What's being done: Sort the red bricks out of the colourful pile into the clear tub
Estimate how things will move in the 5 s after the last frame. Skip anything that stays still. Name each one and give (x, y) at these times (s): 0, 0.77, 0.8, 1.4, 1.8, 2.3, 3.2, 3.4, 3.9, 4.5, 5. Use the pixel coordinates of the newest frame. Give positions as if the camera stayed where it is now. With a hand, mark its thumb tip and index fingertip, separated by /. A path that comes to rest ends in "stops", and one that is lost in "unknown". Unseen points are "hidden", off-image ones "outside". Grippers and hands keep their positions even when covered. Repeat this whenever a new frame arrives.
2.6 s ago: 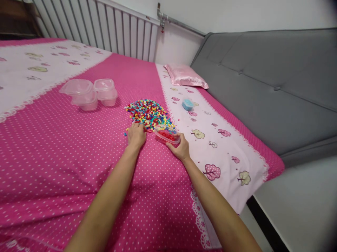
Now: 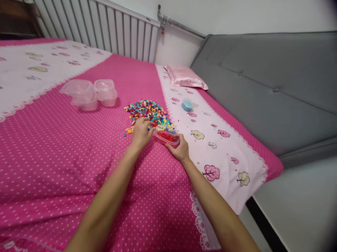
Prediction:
clear plastic tub with red bricks: (167, 137) (168, 137) (167, 137) (167, 137) (168, 137) (168, 136) (123, 120) (122, 120) (121, 123) (122, 122) (124, 122)
left hand: (154, 127)/(154, 125) (130, 123)/(129, 121) (131, 124)/(130, 123) (146, 141)/(139, 126) (145, 138)/(139, 125) (146, 137)/(141, 125) (121, 118)/(121, 119) (121, 121)/(123, 121) (118, 123)/(122, 122) (117, 121)/(122, 121) (119, 120)/(123, 121)
right hand: (166, 144)/(173, 137) (166, 143)/(173, 136) (166, 143)/(173, 136) (167, 143)/(174, 136) (167, 142)/(173, 136) (166, 142)/(173, 136) (126, 129)/(130, 117) (137, 127)/(136, 109) (159, 118)/(156, 117) (157, 122)/(156, 122) (158, 123)/(156, 123)

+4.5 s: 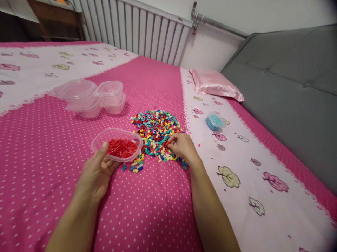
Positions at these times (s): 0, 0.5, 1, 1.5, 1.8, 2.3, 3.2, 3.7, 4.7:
clear plastic tub with red bricks: (117, 146) (120, 147) (123, 150) (128, 151) (126, 150) stops
left hand: (109, 144)/(116, 144) (111, 144)/(118, 144) (115, 144)/(121, 145) (118, 145)/(123, 145) (117, 145)/(122, 145) stops
right hand: (170, 145)/(168, 145) (171, 147)/(168, 146) (168, 141)/(167, 139) (156, 138)/(153, 134) (177, 143)/(172, 140) (170, 149)/(166, 147) (166, 147)/(160, 145) (165, 147)/(161, 146) (174, 146)/(168, 144)

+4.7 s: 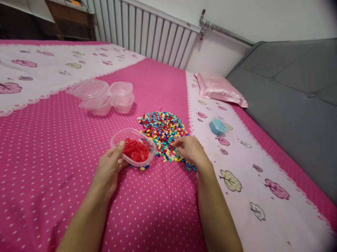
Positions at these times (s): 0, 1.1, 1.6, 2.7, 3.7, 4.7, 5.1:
right hand: (179, 147)/(174, 144) (170, 151)/(167, 150) (174, 154)/(168, 153) (169, 155)/(166, 154) (155, 151)/(155, 148) (175, 151)/(171, 147) (174, 151)/(171, 146)

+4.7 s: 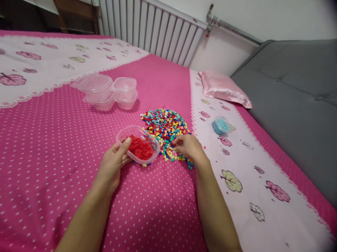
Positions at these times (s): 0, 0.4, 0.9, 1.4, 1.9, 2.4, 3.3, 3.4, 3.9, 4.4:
right hand: (177, 149)/(173, 145) (176, 149)/(173, 144) (183, 147)/(178, 142) (185, 142)/(180, 139) (175, 143)/(173, 140) (176, 144)/(173, 142) (178, 132)/(181, 132) (180, 130)/(183, 130) (189, 126)/(188, 125) (177, 139)/(176, 138)

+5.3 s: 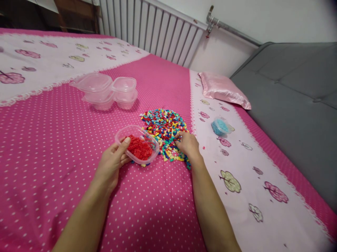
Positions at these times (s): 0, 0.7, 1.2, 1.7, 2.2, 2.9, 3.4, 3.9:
handful of small red bricks: hidden hidden (192, 132) hidden hidden hidden hidden (182, 132)
right hand: (177, 142)/(175, 138) (177, 133)/(178, 133) (192, 126)/(195, 128) (179, 137)/(181, 138) (184, 146)/(183, 141) (183, 144)/(181, 142) (180, 130)/(182, 130) (187, 128)/(186, 122)

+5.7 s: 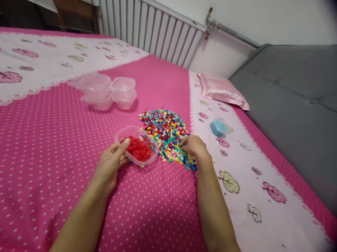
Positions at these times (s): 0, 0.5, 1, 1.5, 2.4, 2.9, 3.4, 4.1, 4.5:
left hand: (132, 139)/(134, 139) (132, 138)/(133, 139) (132, 139)/(133, 139) (132, 138)/(134, 139) (131, 139)/(134, 139) (132, 139)/(134, 139) (133, 139)/(136, 140) (132, 139)/(134, 139) (140, 143)/(136, 137)
right hand: (185, 150)/(180, 146) (182, 147)/(181, 145) (185, 139)/(182, 137) (184, 151)/(184, 148) (176, 137)/(175, 135) (154, 143)/(150, 139) (149, 145)/(150, 140) (170, 139)/(168, 138) (152, 155)/(150, 152)

